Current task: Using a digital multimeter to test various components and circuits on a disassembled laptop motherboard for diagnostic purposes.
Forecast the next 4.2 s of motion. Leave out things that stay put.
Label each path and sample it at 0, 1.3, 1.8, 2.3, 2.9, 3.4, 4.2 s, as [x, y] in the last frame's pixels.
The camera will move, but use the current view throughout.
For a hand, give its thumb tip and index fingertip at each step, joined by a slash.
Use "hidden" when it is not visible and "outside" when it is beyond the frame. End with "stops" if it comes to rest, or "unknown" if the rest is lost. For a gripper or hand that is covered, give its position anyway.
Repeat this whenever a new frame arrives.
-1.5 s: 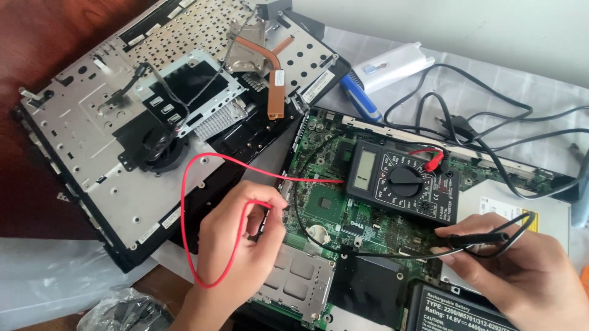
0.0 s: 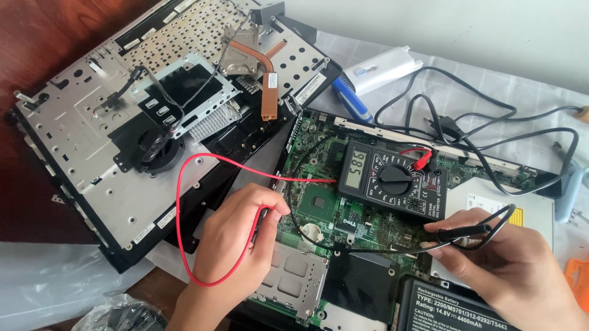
red test probe with lead: [261, 212] [267, 214] [272, 219] [331, 270] [332, 262] outside [422, 284]
black test probe with lead: [460, 233] [460, 236] [451, 235] [449, 234] [449, 229] [449, 235] [445, 224]
left hand: [273, 208]/[281, 213] [278, 215]/[285, 218] [298, 225]/[300, 225] [344, 267]/[354, 273] [344, 262]/[353, 273] outside [437, 286]/[436, 292]
right hand: [441, 252]/[433, 249] [441, 256]/[435, 243] [435, 255]/[429, 244] [433, 255]/[430, 242] [438, 252]/[428, 240] [436, 260]/[460, 272] [433, 250]/[441, 257]

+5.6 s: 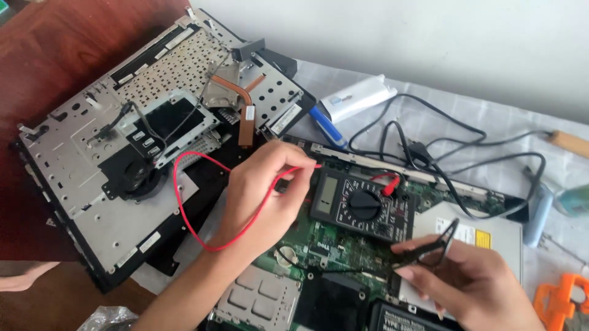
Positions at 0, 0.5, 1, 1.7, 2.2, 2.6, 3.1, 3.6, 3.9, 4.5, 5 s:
black test probe with lead: [420, 251] [423, 265] [423, 264] [416, 270] [420, 272] [418, 272] [418, 268] stops
left hand: [307, 166]/[307, 173] [292, 174]/[297, 173] [294, 170]/[299, 169] [293, 175]/[300, 170] [293, 178]/[297, 171] [293, 179]/[296, 173] [293, 178]/[297, 174] [294, 178]/[296, 175] [295, 178]/[297, 175] [288, 177]/[295, 174] [285, 174]/[295, 175]
right hand: [405, 273]/[394, 258] [407, 282]/[395, 260] [406, 280]/[396, 259] [399, 287]/[391, 261] [401, 289]/[393, 264] [404, 285]/[394, 262] [406, 281]/[392, 258] stops

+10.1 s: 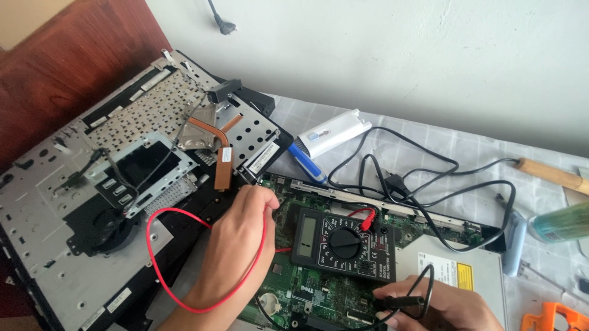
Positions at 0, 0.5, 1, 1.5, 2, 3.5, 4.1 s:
left hand: [265, 212]/[272, 212] [265, 215]/[270, 214] [264, 214]/[270, 214] [264, 213]/[268, 216] [264, 216]/[268, 216] [261, 208]/[261, 205] [261, 211]/[260, 207]

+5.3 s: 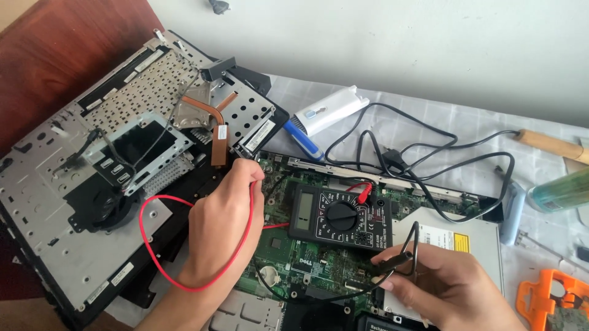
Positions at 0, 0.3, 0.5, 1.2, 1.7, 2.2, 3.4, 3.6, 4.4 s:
red test probe with lead: [252, 187] [240, 206] [241, 204] [248, 198] [247, 201] [249, 201] [250, 202] [251, 201] [235, 219]
left hand: [254, 186]/[255, 183] [236, 191]/[247, 193] [238, 202]/[247, 201] [247, 198]/[251, 199] [245, 198]/[252, 200] [248, 200]/[253, 202] [249, 203]/[254, 203] [248, 203]/[255, 203] [231, 212]/[240, 215]

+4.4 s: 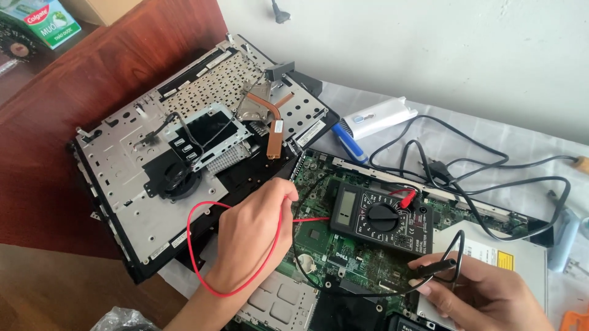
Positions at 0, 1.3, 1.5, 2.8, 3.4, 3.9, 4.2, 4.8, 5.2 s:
black digital multimeter: [381, 219] [381, 219] [381, 219] [381, 219] [381, 219] [382, 219] [338, 251] [308, 258] [312, 260]
red test probe with lead: [283, 205] [287, 205] [299, 185] [297, 193] [300, 202] [356, 218] [303, 250] [277, 255] [299, 210]
left hand: [279, 199]/[289, 202] [286, 202]/[291, 201] [298, 185]/[301, 188] [296, 190]/[300, 196] [307, 189]/[321, 184] [376, 254]/[401, 185] [334, 286]/[354, 205] [300, 292]/[321, 213] [318, 211]/[331, 188]

